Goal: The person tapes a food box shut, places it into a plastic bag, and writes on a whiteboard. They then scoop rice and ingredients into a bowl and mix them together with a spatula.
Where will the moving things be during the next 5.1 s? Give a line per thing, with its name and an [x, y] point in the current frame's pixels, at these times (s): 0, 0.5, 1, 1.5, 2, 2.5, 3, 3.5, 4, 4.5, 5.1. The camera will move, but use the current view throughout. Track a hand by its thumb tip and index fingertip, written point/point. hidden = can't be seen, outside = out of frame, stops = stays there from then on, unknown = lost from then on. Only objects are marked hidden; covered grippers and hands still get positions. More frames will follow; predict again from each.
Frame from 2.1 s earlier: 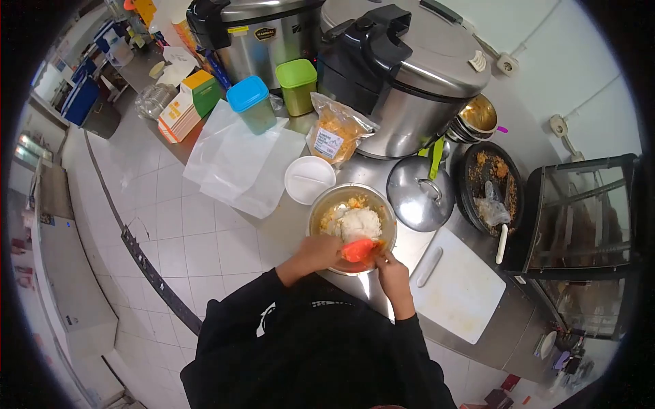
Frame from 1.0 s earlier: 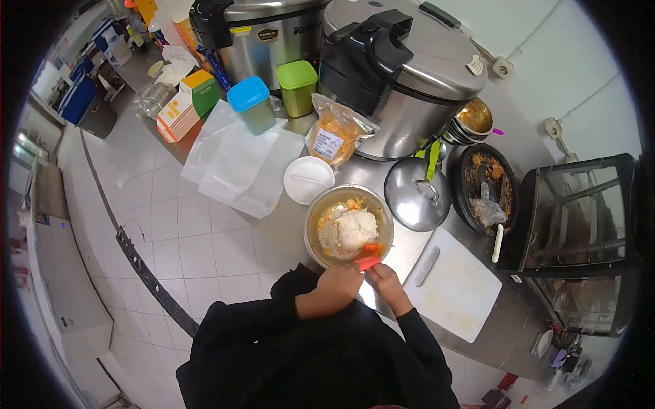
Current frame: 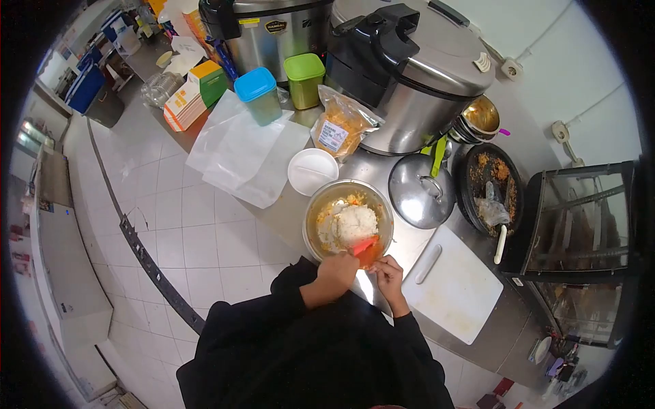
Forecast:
red-orange plastic rice spatula: [361, 247] [371, 252] [357, 260] [355, 252] [359, 247] [368, 249] [366, 247] [362, 243] [365, 242] [334, 227] [345, 208]
small clear sachet of orange sauce: [368, 258] [372, 260] [370, 252] [371, 256] [366, 259] [372, 260] [369, 258] [369, 261] [380, 262] [481, 182] [481, 184]
left hand: [353, 261]/[350, 259] [354, 263]/[350, 263] [337, 263]/[334, 260] [339, 255]/[332, 255] [344, 259]/[341, 255] [352, 262]/[351, 255] [351, 260]/[350, 250] [345, 253]/[338, 253] [350, 251]/[344, 250] [318, 243]/[315, 235] [332, 207]/[329, 206]
right hand: [373, 264]/[372, 263] [377, 260]/[373, 257] [376, 260]/[372, 257] [378, 261]/[372, 257] [377, 264]/[372, 259] [375, 264]/[370, 260] [373, 267]/[368, 263] [379, 269]/[377, 268] [389, 279]/[384, 276] [477, 194]/[487, 185] [392, 240]/[401, 228]

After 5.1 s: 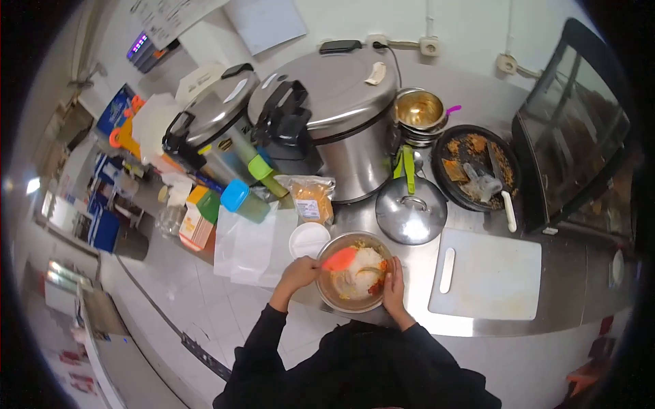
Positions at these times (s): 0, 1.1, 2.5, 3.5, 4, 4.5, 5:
red-orange plastic rice spatula: [338, 261] [351, 262] [335, 263] [341, 261] [370, 267] [367, 247] [355, 270]
left hand: [326, 265]/[325, 265] [339, 272]/[335, 271] [326, 263]/[320, 262] [332, 273]/[329, 279] [350, 277]/[346, 279] [346, 253]/[345, 250] [336, 285]/[341, 270]
right hand: [391, 268]/[396, 254] [395, 267]/[397, 256] [397, 259]/[398, 250] [399, 262]/[404, 255] [398, 261]/[403, 256] [398, 252]/[398, 249] [398, 249]/[402, 245]

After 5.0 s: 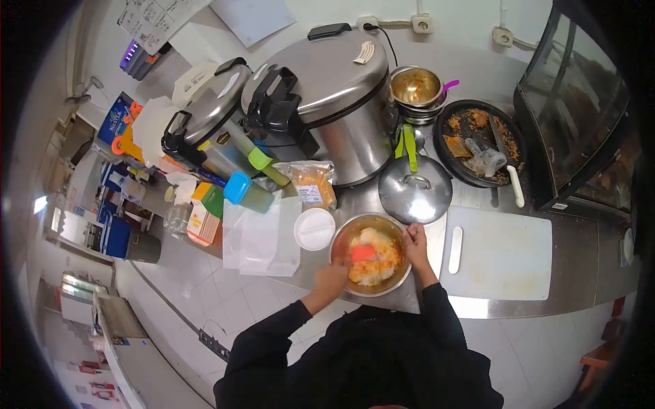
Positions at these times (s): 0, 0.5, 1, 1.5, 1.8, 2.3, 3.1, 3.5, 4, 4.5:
red-orange plastic rice spatula: [360, 254] [350, 247] [366, 278] [359, 254] [347, 253] [364, 251] [386, 255] [391, 241] [371, 260] [367, 232]
left hand: [341, 270]/[346, 254] [338, 249]/[338, 248] [348, 287]/[357, 273] [345, 249]/[339, 249] [343, 248]/[340, 246] [351, 255]/[360, 261] [373, 262]/[369, 258] [364, 243]/[367, 237] [350, 271]/[354, 257] [357, 241]/[353, 240]
right hand: [403, 230]/[408, 226] [403, 230]/[407, 225] [407, 228]/[410, 226] [411, 231]/[413, 229] [411, 233]/[415, 232] [413, 241]/[419, 237] [414, 242]/[415, 234] [412, 231]/[409, 225] stops

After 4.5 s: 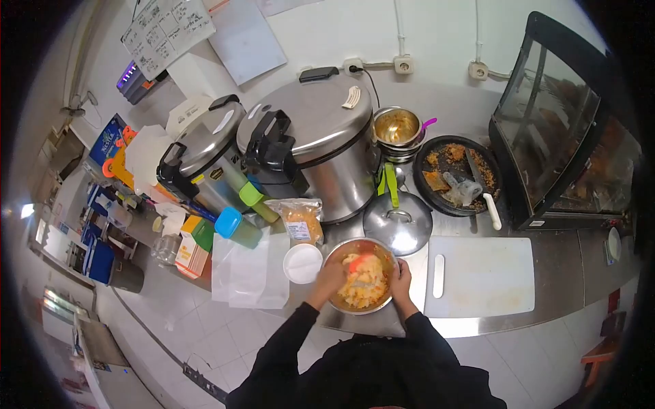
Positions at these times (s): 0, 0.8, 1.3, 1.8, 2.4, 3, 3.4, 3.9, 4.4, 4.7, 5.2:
red-orange plastic rice spatula: [354, 264] [342, 297] [338, 271] [367, 283] [374, 294] [352, 293] [337, 272] [359, 281] [364, 302] [371, 268] [369, 264]
left hand: [345, 273]/[341, 272] [342, 296]/[342, 289] [331, 273]/[330, 278] [358, 295]/[354, 290] [353, 299]/[361, 287] [332, 299]/[335, 292] [331, 281]/[328, 279] [348, 288]/[356, 293] [347, 300]/[341, 302] [362, 279]/[357, 279] [349, 270]/[352, 262]
right hand: [395, 262]/[394, 257] [396, 265]/[395, 260] [396, 267]/[395, 262] [397, 267]/[397, 261] [395, 258]/[393, 254] [394, 260]/[392, 255] [395, 262]/[393, 257] [398, 270]/[396, 264] [396, 279]/[400, 270] [398, 276]/[402, 266] [399, 270]/[401, 260]

